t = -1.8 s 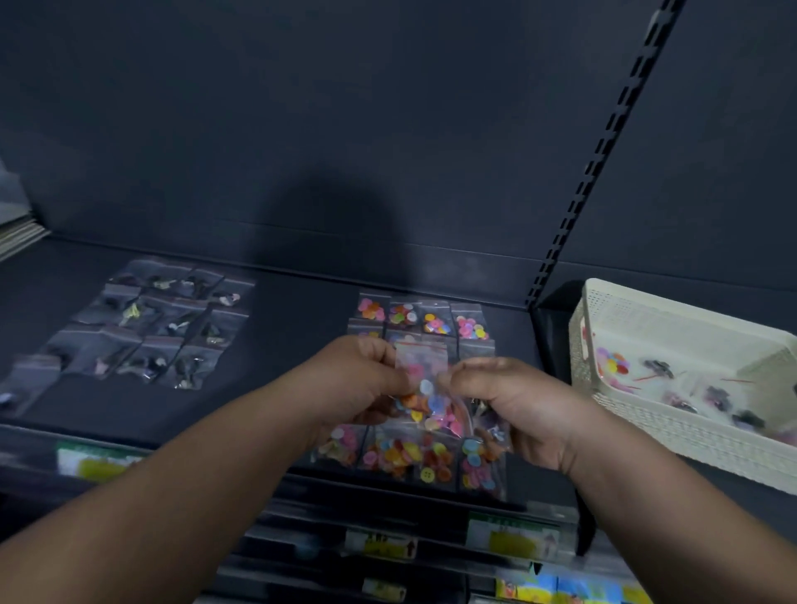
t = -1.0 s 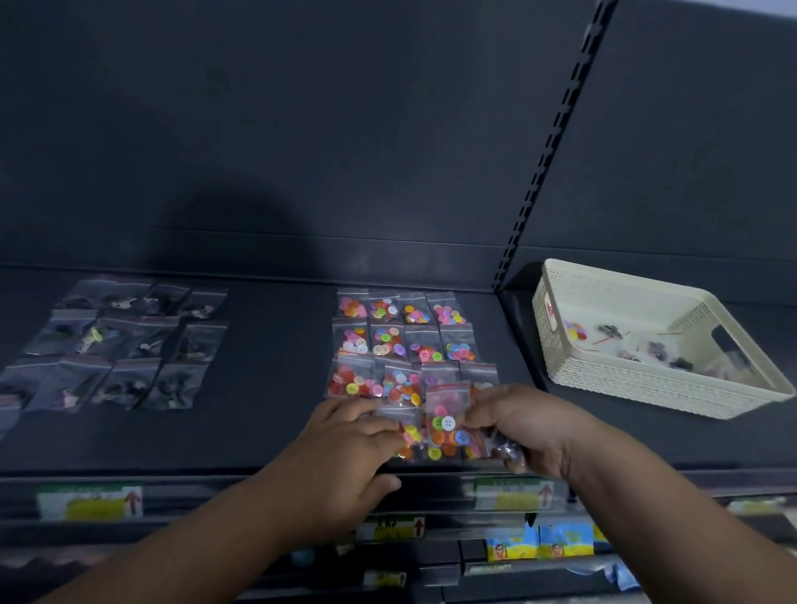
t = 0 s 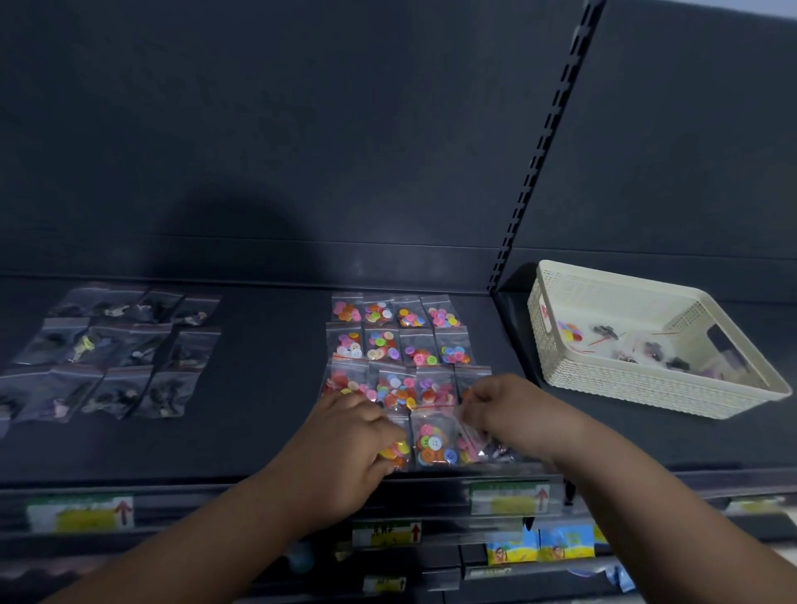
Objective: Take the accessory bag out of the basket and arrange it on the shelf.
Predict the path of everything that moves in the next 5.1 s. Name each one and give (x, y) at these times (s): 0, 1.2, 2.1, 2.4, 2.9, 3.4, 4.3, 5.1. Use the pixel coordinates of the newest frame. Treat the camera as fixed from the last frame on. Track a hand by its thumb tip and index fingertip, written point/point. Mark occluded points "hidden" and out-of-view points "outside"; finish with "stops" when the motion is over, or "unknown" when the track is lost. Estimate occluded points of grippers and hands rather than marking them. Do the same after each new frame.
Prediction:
bag of dark metal fasteners: hidden (490, 376) outside outside outside outside outside hidden
bag of silver metal fasteners: (488, 446) (480, 352) (196, 332) (100, 399) (91, 433) (93, 437) (88, 443) (88, 443)
left hand: (405, 462)/(412, 436) (448, 383)/(456, 366) (117, 365)/(105, 359) (5, 386)/(17, 382) (29, 415)/(31, 375) (36, 430)/(50, 438) (29, 405)/(58, 367) (438, 345)/(446, 294)
right hand: (460, 410)/(471, 426) (480, 354)/(495, 353) (184, 348)/(190, 326) (96, 382)/(76, 386) (89, 419)/(90, 405) (86, 440)/(81, 436) (89, 412)/(92, 382) (480, 350)/(477, 307)

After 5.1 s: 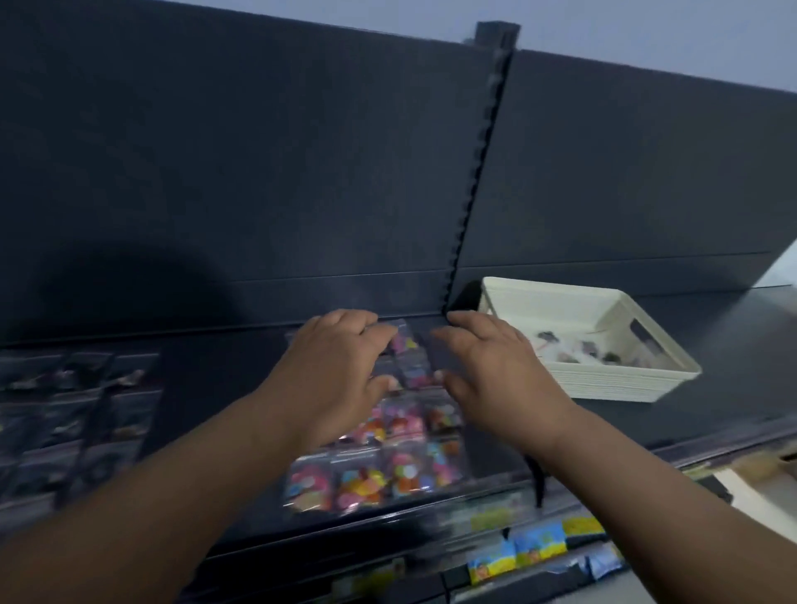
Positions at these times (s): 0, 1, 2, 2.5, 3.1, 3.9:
bag of purple and dark fasteners: hidden hidden (581, 356) (576, 292) (447, 323) (40, 507)
bag of gold and pink fasteners: hidden hidden (556, 314) (543, 300) hidden hidden
left hand: (400, 373)/(402, 322) (559, 346)/(552, 314) (566, 327)/(559, 314) (568, 287)/(561, 284) (438, 325)/(439, 344) outside
right hand: (440, 372)/(433, 331) (583, 339)/(579, 337) (576, 354)/(584, 347) (575, 284)/(583, 279) (443, 328)/(429, 319) (54, 490)/(38, 485)

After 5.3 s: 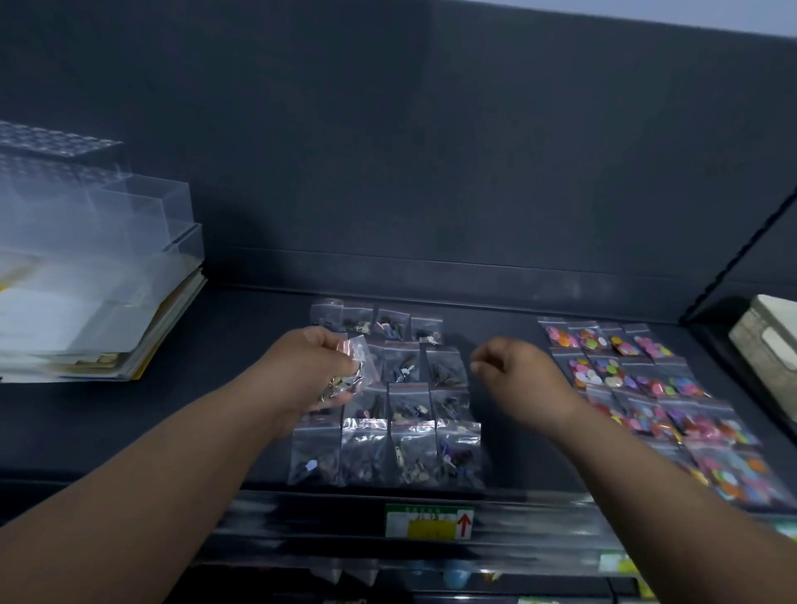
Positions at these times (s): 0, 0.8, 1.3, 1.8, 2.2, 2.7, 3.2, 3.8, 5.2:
bag of gold and pink fasteners: (346, 372) (349, 328) (333, 328) (344, 331) (342, 336) (321, 362) (330, 383) (347, 374) (283, 324)
small bag of black fasteners: hidden hidden hidden (364, 304) (382, 300) (393, 352) (390, 405) (393, 435) (420, 317)
left hand: (357, 367)/(356, 356) (356, 315)/(356, 307) (340, 316)/(338, 309) (367, 304)/(361, 299) (334, 339)/(341, 307) (332, 340)/(319, 336) (348, 355)/(326, 345) (339, 362)/(317, 364) (269, 325)/(271, 324)
right hand: (474, 364)/(470, 367) (442, 318)/(422, 313) (420, 326)/(383, 321) (365, 319)/(362, 305) (384, 320)/(389, 301) (388, 345)/(394, 336) (341, 378)/(335, 365) (338, 403)/(350, 394) (414, 314)/(415, 308)

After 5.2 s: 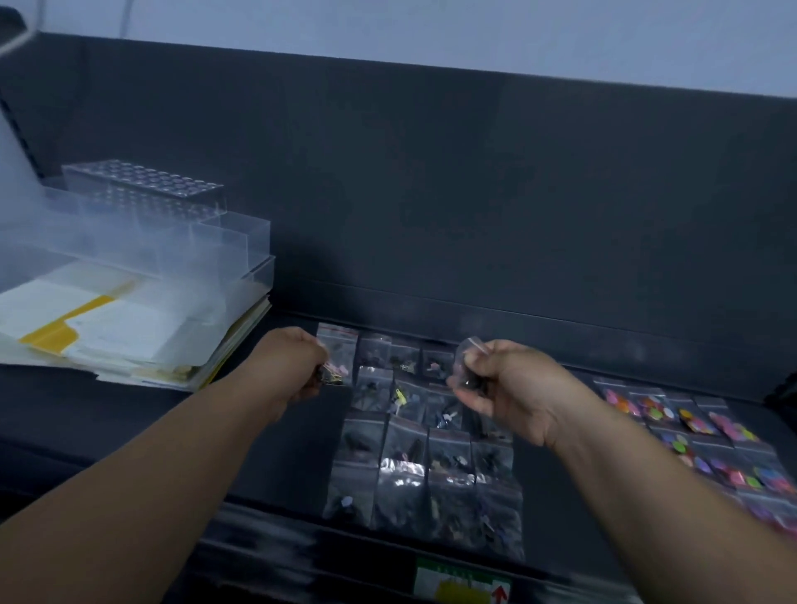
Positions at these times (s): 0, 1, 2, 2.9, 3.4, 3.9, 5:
small bag of black fasteners: (468, 365) (379, 341) (385, 368) hidden hidden hidden hidden
small bag of metal fasteners: hidden hidden (326, 387) (345, 388) stops
left hand: (323, 356)/(325, 356) (338, 338)/(339, 327) (328, 387)/(330, 395) (491, 395)/(498, 381) outside outside outside
right hand: (462, 361)/(464, 356) (384, 337)/(381, 327) (383, 359)/(379, 356) (619, 476)/(601, 432) outside outside outside

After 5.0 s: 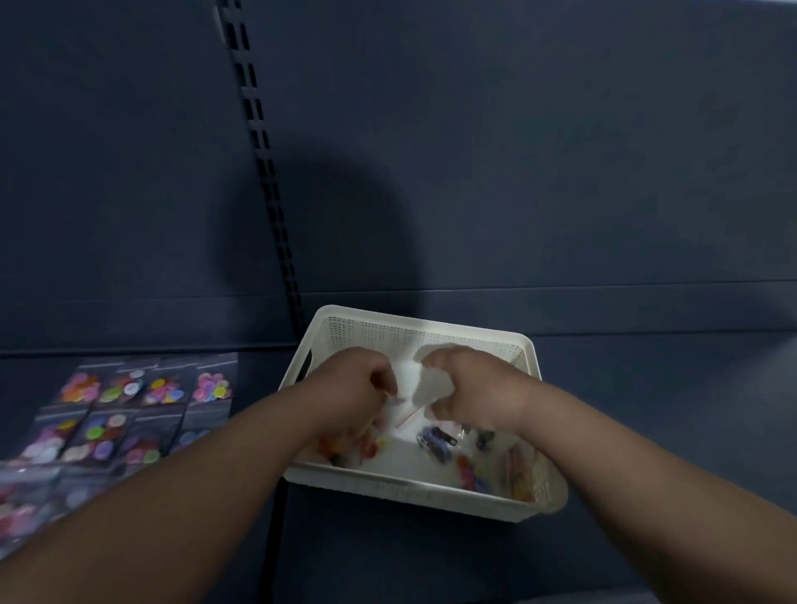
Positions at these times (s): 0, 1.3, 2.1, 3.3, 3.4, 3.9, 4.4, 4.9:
bag of green, yellow and red buttons: hidden (424, 351) (437, 342) outside outside outside (108, 444) (134, 505)
bag of pink and red buttons: hidden hidden (444, 368) outside outside (66, 444) (175, 478) (204, 511)
bags of purple, blue and pink buttons: (367, 436) (406, 326) (372, 328) outside outside outside outside (25, 412)
left hand: (377, 395)/(395, 397) (404, 319)/(407, 319) (374, 330)/(373, 325) outside outside outside outside (29, 415)/(12, 423)
right hand: (424, 409)/(419, 351) (419, 351)/(428, 345) (436, 342)/(424, 328) outside outside (31, 390)/(21, 396) (161, 440)/(144, 442) (173, 475)/(166, 479)

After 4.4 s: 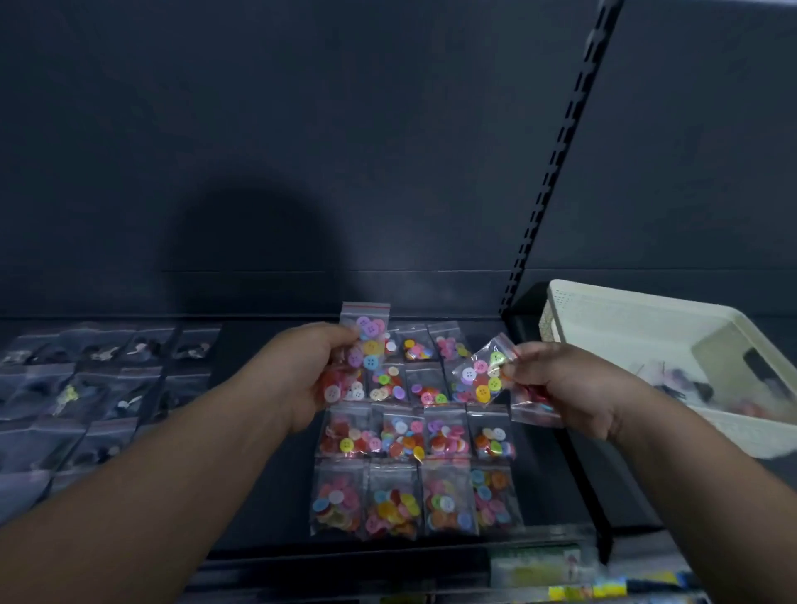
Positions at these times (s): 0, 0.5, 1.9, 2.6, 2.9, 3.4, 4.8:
bag of green, yellow and red buttons: (482, 374) (501, 423) (493, 429) stops
bag of pink and red buttons: (534, 402) (556, 430) (452, 359) (422, 327) (433, 347) (435, 362) hidden
bags of purple, blue and pink buttons: (364, 339) (394, 350) (385, 341) (397, 317) (414, 329) (374, 321) (409, 335)
left hand: (363, 333)/(369, 342) (393, 354)/(391, 357) (380, 341)/(387, 345) (394, 312)/(394, 318) (412, 328)/(411, 331) (368, 320)/(372, 324) (409, 331)/(406, 335)
right hand: (499, 376)/(502, 374) (506, 405)/(508, 407) (453, 349)/(455, 328) (444, 347)/(444, 322) (434, 343)/(425, 328) (442, 377)/(435, 351) (435, 325)/(442, 334)

